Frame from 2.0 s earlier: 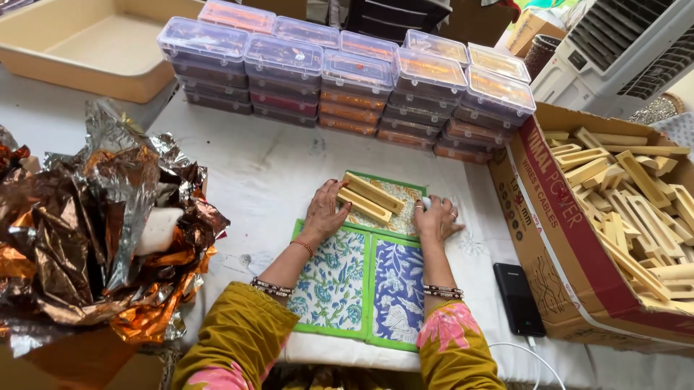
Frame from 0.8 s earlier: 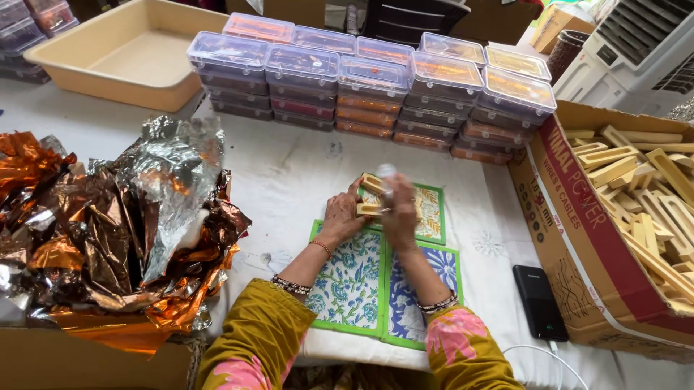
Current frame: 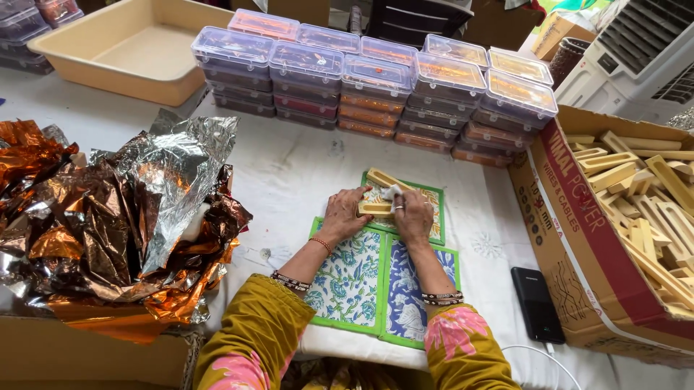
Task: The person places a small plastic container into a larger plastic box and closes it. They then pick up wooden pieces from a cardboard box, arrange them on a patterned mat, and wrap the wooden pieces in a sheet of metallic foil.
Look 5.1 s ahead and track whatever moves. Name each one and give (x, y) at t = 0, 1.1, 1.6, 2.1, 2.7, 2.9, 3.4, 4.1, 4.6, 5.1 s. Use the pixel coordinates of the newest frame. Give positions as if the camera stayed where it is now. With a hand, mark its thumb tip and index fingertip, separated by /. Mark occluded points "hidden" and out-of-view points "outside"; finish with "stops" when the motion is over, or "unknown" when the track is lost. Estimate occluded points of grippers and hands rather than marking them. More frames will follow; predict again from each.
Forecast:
slotted wooden piece: (382, 208) (382, 208) (382, 208) (382, 208) (382, 208) (382, 208) (384, 209) (389, 212) (388, 215) (389, 222)
slotted wooden piece: (388, 182) (388, 182) (388, 182) (388, 182) (388, 182) (388, 182) (388, 182) (388, 182) (393, 183) (384, 205)
small white cloth: (390, 193) (392, 193) (395, 192) (392, 194) (395, 193) (395, 191) (396, 193) (410, 198) (410, 189) (407, 192)
left hand: (372, 218)/(368, 184) outside/(390, 378) unknown
right hand: (398, 195)/(403, 193) (396, 197)/(402, 196) (399, 196)/(404, 196) (397, 197)/(402, 198) (399, 196)/(403, 196) (399, 197)/(404, 196) (401, 195)/(404, 194) (415, 204)/(418, 194) (409, 205)/(411, 194) (414, 199)/(411, 193)

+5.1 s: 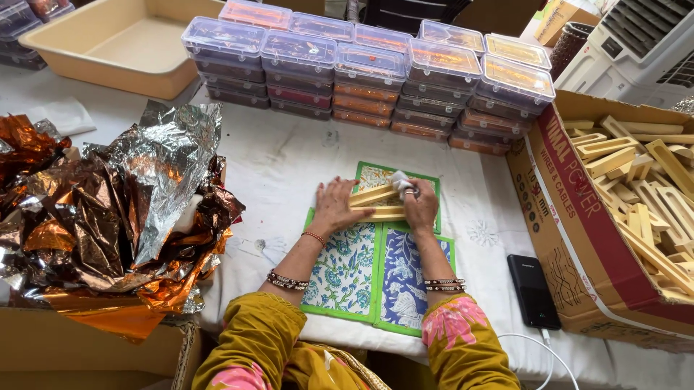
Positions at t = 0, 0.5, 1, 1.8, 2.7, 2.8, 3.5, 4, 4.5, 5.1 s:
slotted wooden piece: (383, 212) (369, 206) (381, 204) (373, 207) (367, 205) (374, 206) (376, 200) (382, 204) (366, 206) (370, 204)
slotted wooden piece: (375, 194) (393, 189) (378, 194) (371, 197) (404, 190) (371, 196) (375, 195) (382, 192) (365, 198) (398, 187)
small white cloth: (401, 182) (363, 193) (403, 172) (376, 176) (363, 190) (384, 186) (388, 182) (412, 178) (369, 188) (367, 192)
left hand: (374, 211)/(355, 177) (370, 212)/(354, 163) (376, 220)/(359, 166) (377, 217)/(359, 163) (373, 211)/(356, 163) (375, 217)/(357, 164) (371, 199)/(361, 193) (374, 213)/(359, 185) (372, 213)/(364, 178) (369, 212)/(367, 177)
right hand: (408, 189)/(405, 182) (369, 200)/(368, 187) (404, 184)/(406, 174) (388, 187)/(388, 176) (373, 201)/(369, 189) (391, 194)/(389, 184) (396, 187)/(397, 181) (419, 182)/(419, 179) (377, 197)/(377, 189) (382, 198)/(378, 184)

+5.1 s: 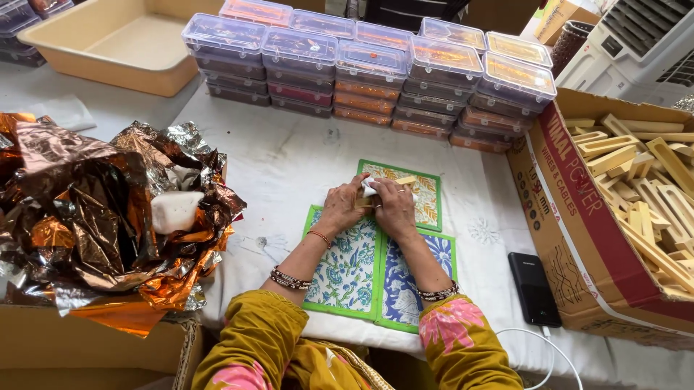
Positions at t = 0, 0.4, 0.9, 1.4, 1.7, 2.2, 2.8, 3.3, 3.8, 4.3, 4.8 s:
slotted wooden piece: (371, 199) (385, 198) (380, 194) (370, 197) (386, 194) (385, 195) (383, 196) (377, 192) stops
slotted wooden piece: (399, 182) (385, 189) (380, 188) (400, 179) (386, 186) (385, 189) (383, 188) (377, 187) stops
small white cloth: (369, 187) (412, 172) (404, 174) (369, 185) (412, 174) (414, 175) (445, 197) stops
left hand: (370, 207)/(368, 173) (368, 199)/(371, 176) (368, 203)/(369, 176) (364, 206)/(360, 166) (369, 207)/(366, 166) (366, 208)/(366, 171) (365, 206)/(360, 173) (366, 203)/(359, 181) (364, 201)/(358, 183) (364, 189)/(358, 187) (362, 207)/(362, 184)
right hand: (383, 193)/(379, 179) (414, 182)/(415, 172) (409, 186)/(408, 176) (378, 196)/(373, 181) (414, 184)/(415, 174) (418, 184)/(416, 178) (415, 175)/(420, 167) (380, 200)/(389, 180) (381, 199)/(389, 181) (388, 190)/(393, 186) (378, 205)/(386, 184)

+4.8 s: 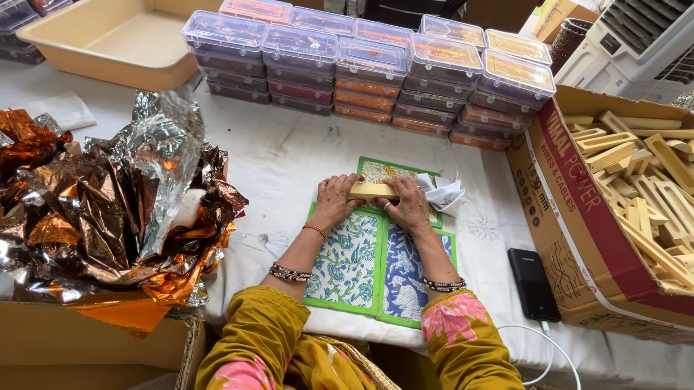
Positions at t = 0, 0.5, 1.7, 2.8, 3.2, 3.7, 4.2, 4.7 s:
slotted wooden piece: (373, 192) (373, 190) (399, 186) (387, 195) (371, 193) (381, 194) stops
slotted wooden piece: (373, 186) (373, 186) (397, 180) (387, 189) (371, 188) (381, 188) stops
small white cloth: (442, 193) (442, 193) (358, 185) (424, 171) (448, 196) stops
right hand: (377, 201)/(385, 181) (380, 200)/(388, 180) (370, 189)/(365, 175) (420, 178)/(426, 167) (377, 195)/(382, 181) (407, 177)/(407, 180) (390, 187)/(397, 185) (392, 184)/(397, 187)

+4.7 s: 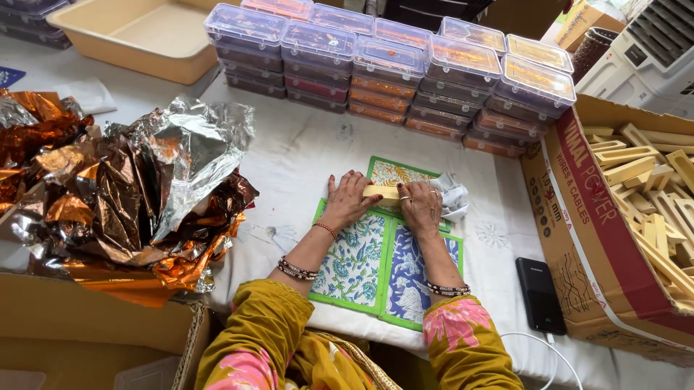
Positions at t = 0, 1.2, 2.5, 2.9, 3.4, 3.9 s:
slotted wooden piece: (385, 195) (381, 198) hidden (383, 197) (427, 168) (438, 166)
slotted wooden piece: (385, 190) (381, 190) hidden (383, 191) (423, 165) (433, 163)
silver and copper foil sheet: (204, 154) (204, 154) (364, 176) (337, 171) (333, 161) (369, 165)
left hand: (380, 198)/(368, 181) (299, 149)/(306, 129) (389, 208)/(397, 202) (365, 179)/(369, 183) (349, 175)/(360, 174) (373, 203)/(382, 202)
right hand: (400, 185)/(405, 189) (401, 184)/(405, 188) (399, 199)/(407, 187) (385, 200)/(396, 182) (417, 178)/(435, 171) (428, 172)/(449, 167)

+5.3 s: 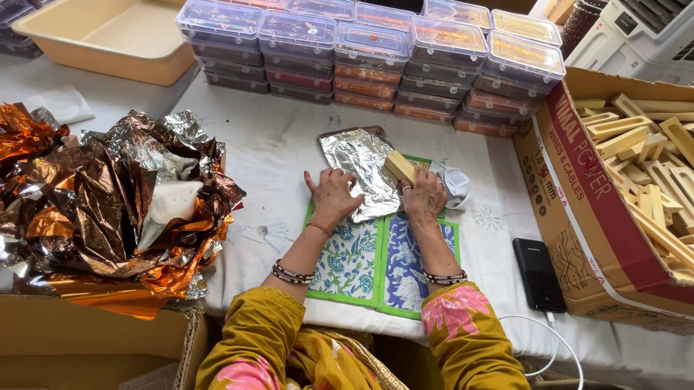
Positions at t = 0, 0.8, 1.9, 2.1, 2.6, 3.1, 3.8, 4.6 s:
slotted wooden piece: (402, 170) (371, 194) (379, 189) (379, 188) (380, 190) (371, 186) (375, 179) hidden
slotted wooden piece: (404, 165) (371, 187) (379, 184) (379, 184) (380, 184) (371, 180) (375, 176) hidden
silver and copper foil sheet: (361, 168) (368, 164) (367, 160) stops
left hand: (362, 196)/(355, 183) (361, 170)/(362, 163) (374, 213)/(372, 206) (371, 203)/(369, 200) (366, 195)/(364, 192) (357, 201)/(359, 182) (356, 179)/(355, 178) (349, 180)/(351, 174)
right hand: (400, 183)/(419, 168) (379, 186)/(379, 173) (385, 186)/(382, 179) (384, 187)/(382, 178) (375, 208)/(376, 176) (385, 199)/(380, 178) (396, 177)/(393, 170) (404, 176)/(400, 173)

